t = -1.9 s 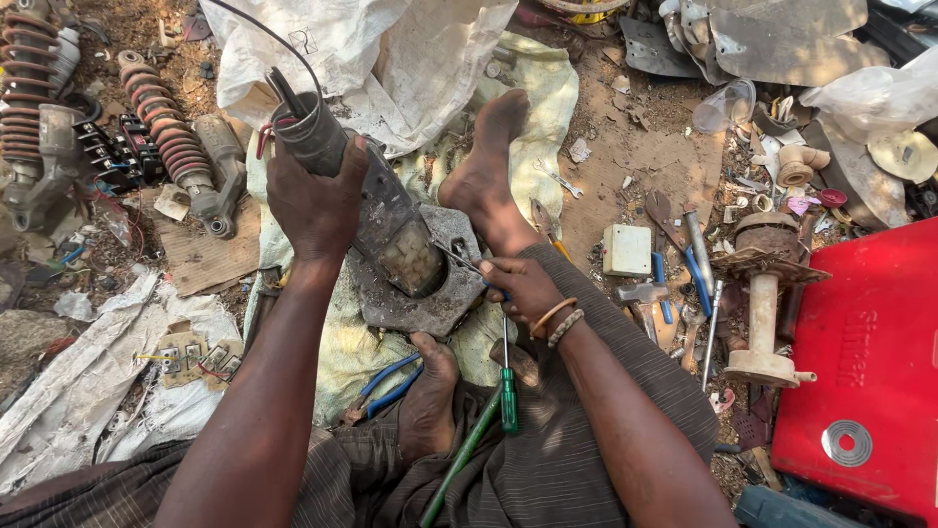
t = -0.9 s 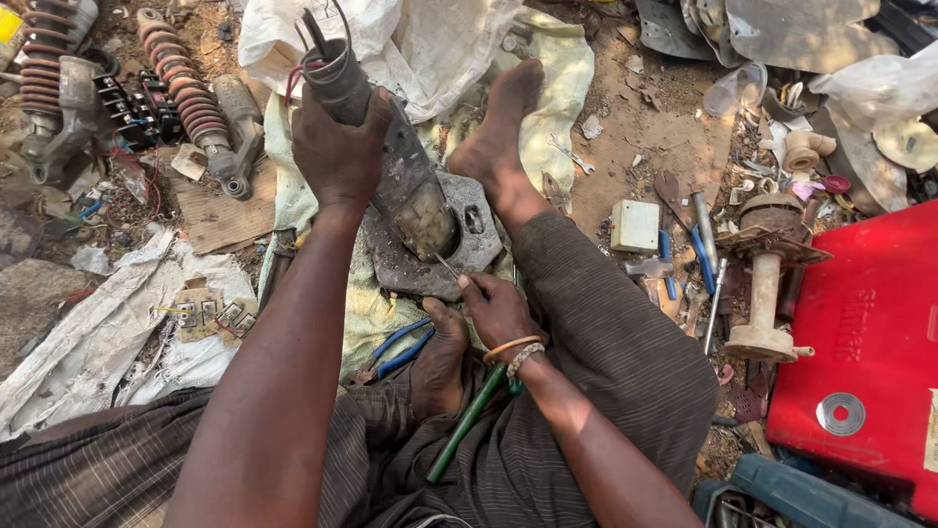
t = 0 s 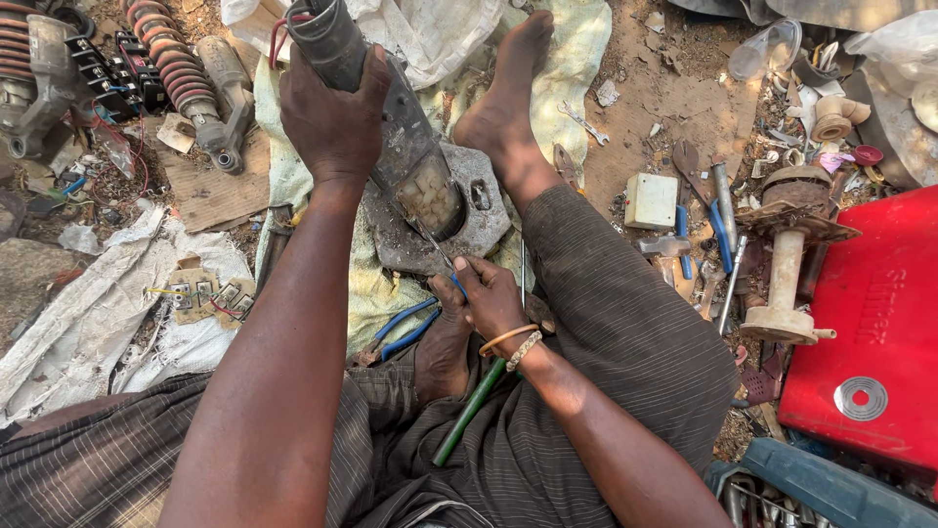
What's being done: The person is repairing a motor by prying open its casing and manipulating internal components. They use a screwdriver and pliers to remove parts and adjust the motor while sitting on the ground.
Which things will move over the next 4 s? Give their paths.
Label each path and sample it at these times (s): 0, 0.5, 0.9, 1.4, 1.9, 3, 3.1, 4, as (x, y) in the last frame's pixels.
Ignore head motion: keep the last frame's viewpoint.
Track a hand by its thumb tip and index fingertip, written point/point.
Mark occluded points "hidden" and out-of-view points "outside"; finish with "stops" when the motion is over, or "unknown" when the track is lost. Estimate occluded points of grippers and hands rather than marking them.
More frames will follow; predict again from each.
left hand: (393, 54)/(332, 42) (389, 53)/(332, 41) (389, 51)/(332, 42) (389, 53)/(329, 37) (386, 45)/(327, 39) (387, 49)/(314, 33) (389, 51)/(317, 35) (380, 53)/(318, 46)

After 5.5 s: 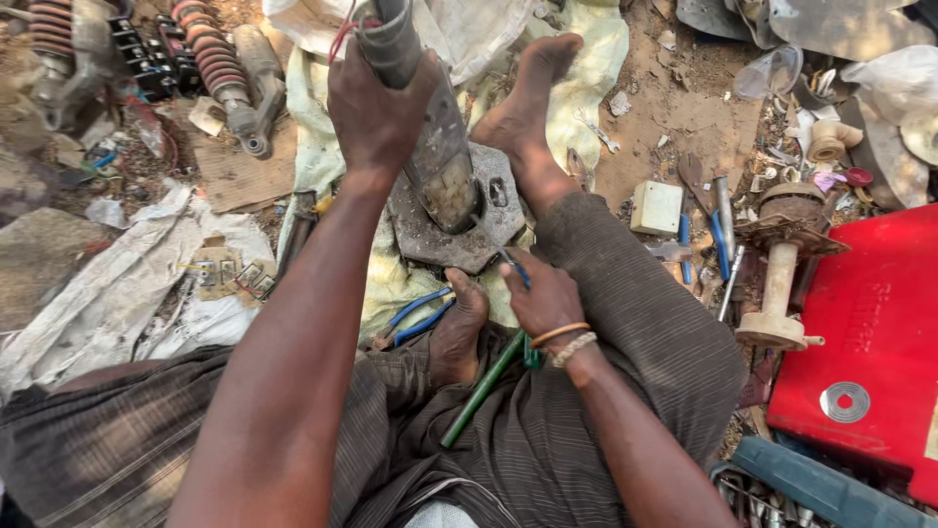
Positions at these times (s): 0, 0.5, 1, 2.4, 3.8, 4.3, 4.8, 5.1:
gray metal motor casing with clear cover: (427, 120) (276, 260) (287, 265) (289, 270) (332, 263) (339, 265) stops
blue-handled screwdriver: (506, 257) (521, 380) (475, 378) stops
green-handled hammer: (494, 374) (494, 374) (505, 376) (683, 391) (787, 250) (553, 282) (506, 295) (519, 303)
left hand: (438, 62)/(385, 47) (157, 259)/(158, 257) (190, 270)/(197, 268) (193, 267)/(182, 274) (239, 253)/(242, 266) (246, 263)/(256, 278) (271, 308)/(259, 304) (267, 305)/(262, 239)
right hand: (505, 280)/(510, 259) (509, 346)/(531, 343) (526, 316)/(555, 301) (578, 445)/(624, 374) (618, 279)/(587, 276) (536, 284)/(525, 315) (487, 303)/(495, 332) (500, 311)/(496, 340)

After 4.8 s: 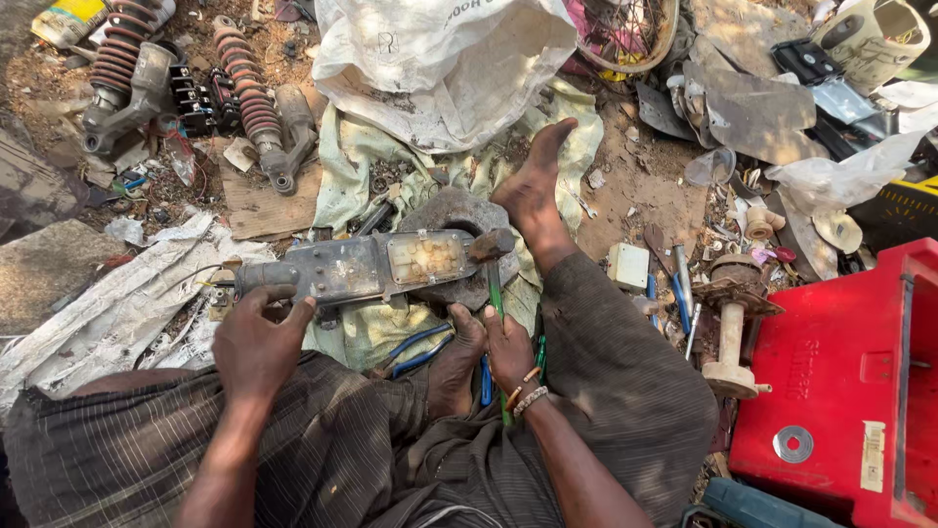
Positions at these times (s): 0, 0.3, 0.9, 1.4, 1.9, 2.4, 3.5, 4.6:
gray metal motor casing with clear cover: (359, 268) (359, 275) (349, 289) (372, 273) (364, 283) (361, 282) (360, 294) (350, 280)
green-handled hammer: (498, 315) (513, 309) (554, 298) (512, 298) (561, 270) (710, 231) (595, 255) (442, 397)
left hand: (299, 297)/(285, 295) (285, 303)/(292, 242) (274, 309)/(280, 264) (282, 306)/(289, 265) (275, 305)/(283, 275) (286, 309)/(287, 275) (284, 312)/(283, 273) (279, 310)/(280, 273)
right hand: (488, 312)/(491, 342) (509, 304)/(502, 332) (559, 286)/(545, 312) (492, 292)/(492, 318) (534, 261)/(529, 286) (647, 259)/(613, 276) (575, 263)/(563, 290) (421, 250)/(442, 246)

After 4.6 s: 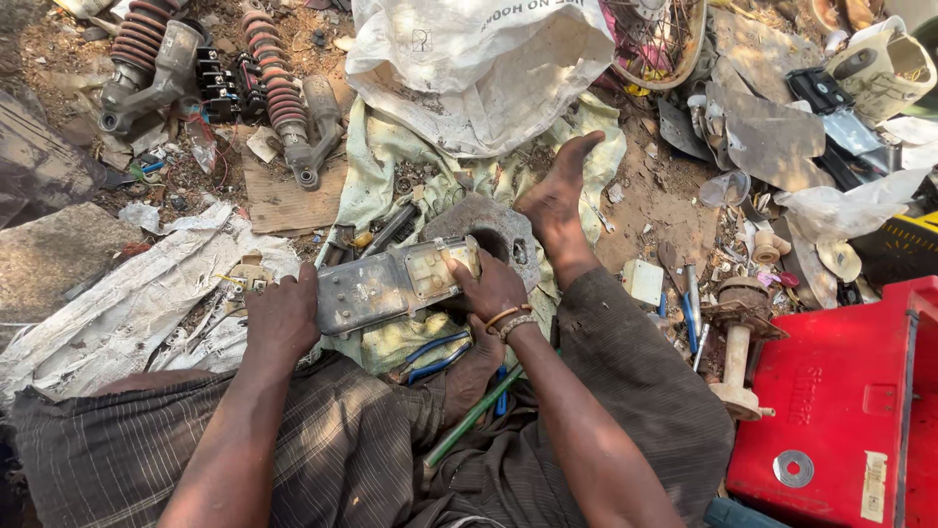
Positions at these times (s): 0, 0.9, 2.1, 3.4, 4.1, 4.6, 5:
gray metal motor casing with clear cover: (374, 287) (370, 293) (409, 285) (369, 308) stops
broken shiny cover piece: hidden hidden hidden (459, 358) (471, 377) (475, 379) (521, 346)
left hand: (302, 314)/(305, 276) (304, 314)/(309, 275) (467, 263)/(439, 262) (443, 362)/(474, 355) (477, 410)/(479, 389) (451, 370)/(454, 343) (433, 348)/(410, 327)
right hand: (452, 265)/(470, 260) (488, 263)/(501, 261) (508, 314)/(516, 257) (494, 392)/(491, 358) (482, 401)/(489, 357) (492, 390)/(507, 357) (547, 354)/(554, 328)

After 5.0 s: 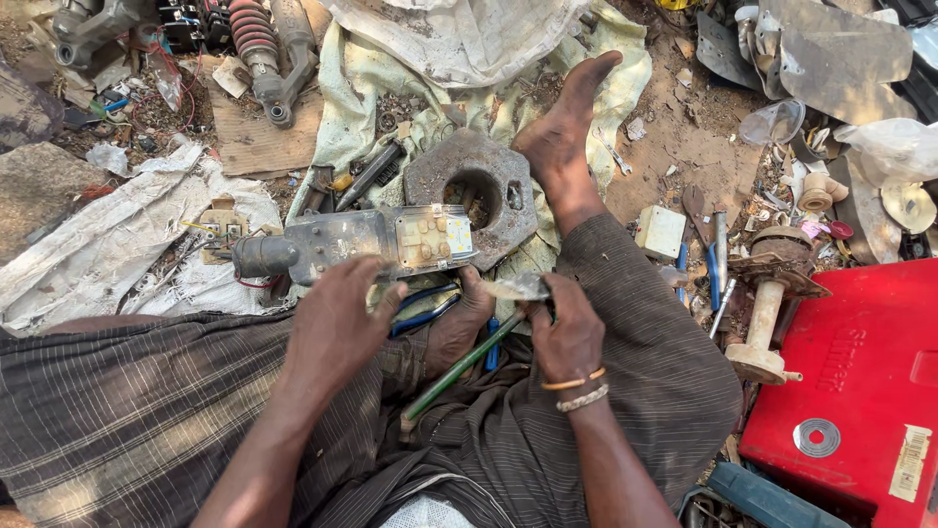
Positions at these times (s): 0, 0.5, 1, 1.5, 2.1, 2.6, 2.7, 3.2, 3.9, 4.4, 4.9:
gray metal motor casing with clear cover: (356, 246) (360, 237) (362, 236) (365, 235) (374, 232) (368, 234) (367, 236) (363, 231) (365, 227) (372, 245) (385, 241)
blue-handled screwdriver: (492, 343) (492, 343) (492, 343) (492, 343) (492, 343) (492, 343) (492, 343) (492, 343) (492, 343) (492, 343) (513, 352)
green-handled hammer: (472, 359) (472, 359) (472, 359) (472, 359) (488, 358) (557, 367) (569, 337) (530, 268) (468, 223) (477, 388) (439, 371)
broken shiny cover piece: (516, 289) (561, 282) stops
left hand: (403, 290)/(382, 267) (377, 286)/(356, 189) (381, 284)/(360, 188) (362, 288)/(359, 189) (371, 286)/(349, 193) (355, 269)/(349, 195) (355, 271)/(350, 196) (345, 258)/(345, 195) (347, 261)/(353, 197) (363, 276)/(358, 206) (369, 277)/(366, 205)
right hand: (535, 299)/(544, 272) (463, 234)/(478, 213) (463, 238)/(481, 214) (469, 230)/(485, 203) (492, 339)/(515, 332) (544, 367)/(565, 329) (547, 348)/(577, 302) (507, 290)/(541, 244) (442, 224)/(460, 223) (464, 367)/(453, 384) (509, 359)/(528, 348)

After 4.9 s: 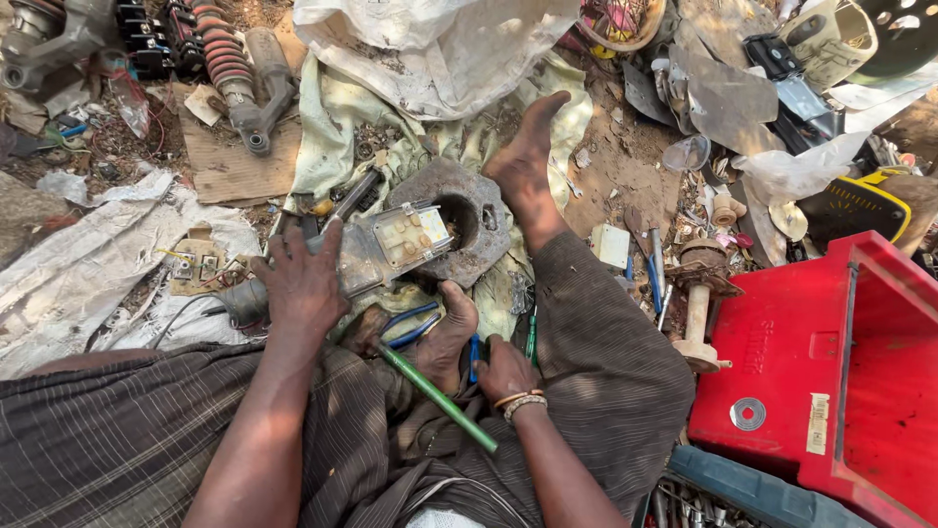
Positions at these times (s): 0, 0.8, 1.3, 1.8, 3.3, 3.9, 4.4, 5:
gray metal motor casing with clear cover: (344, 260) (315, 265) (318, 261) (319, 260) (318, 254) (329, 262) (330, 254) (339, 262)
blue-handled screwdriver: (475, 355) (458, 275) (453, 244) (443, 241) (439, 237) (453, 283) (462, 295) (451, 279)
left hand: (332, 295)/(330, 224) (378, 257)/(419, 237) (384, 260)/(416, 247) (378, 254)/(416, 252) (329, 278)/(336, 206) (332, 317)/(301, 233) (344, 305)/(293, 228) (356, 299)/(285, 244)
right hand: (471, 361)/(488, 350) (456, 284)/(461, 265) (461, 253)/(447, 237) (452, 258)/(432, 236) (439, 253)/(438, 241) (452, 294)/(459, 279) (460, 303)/(468, 289) (447, 285)/(455, 275)

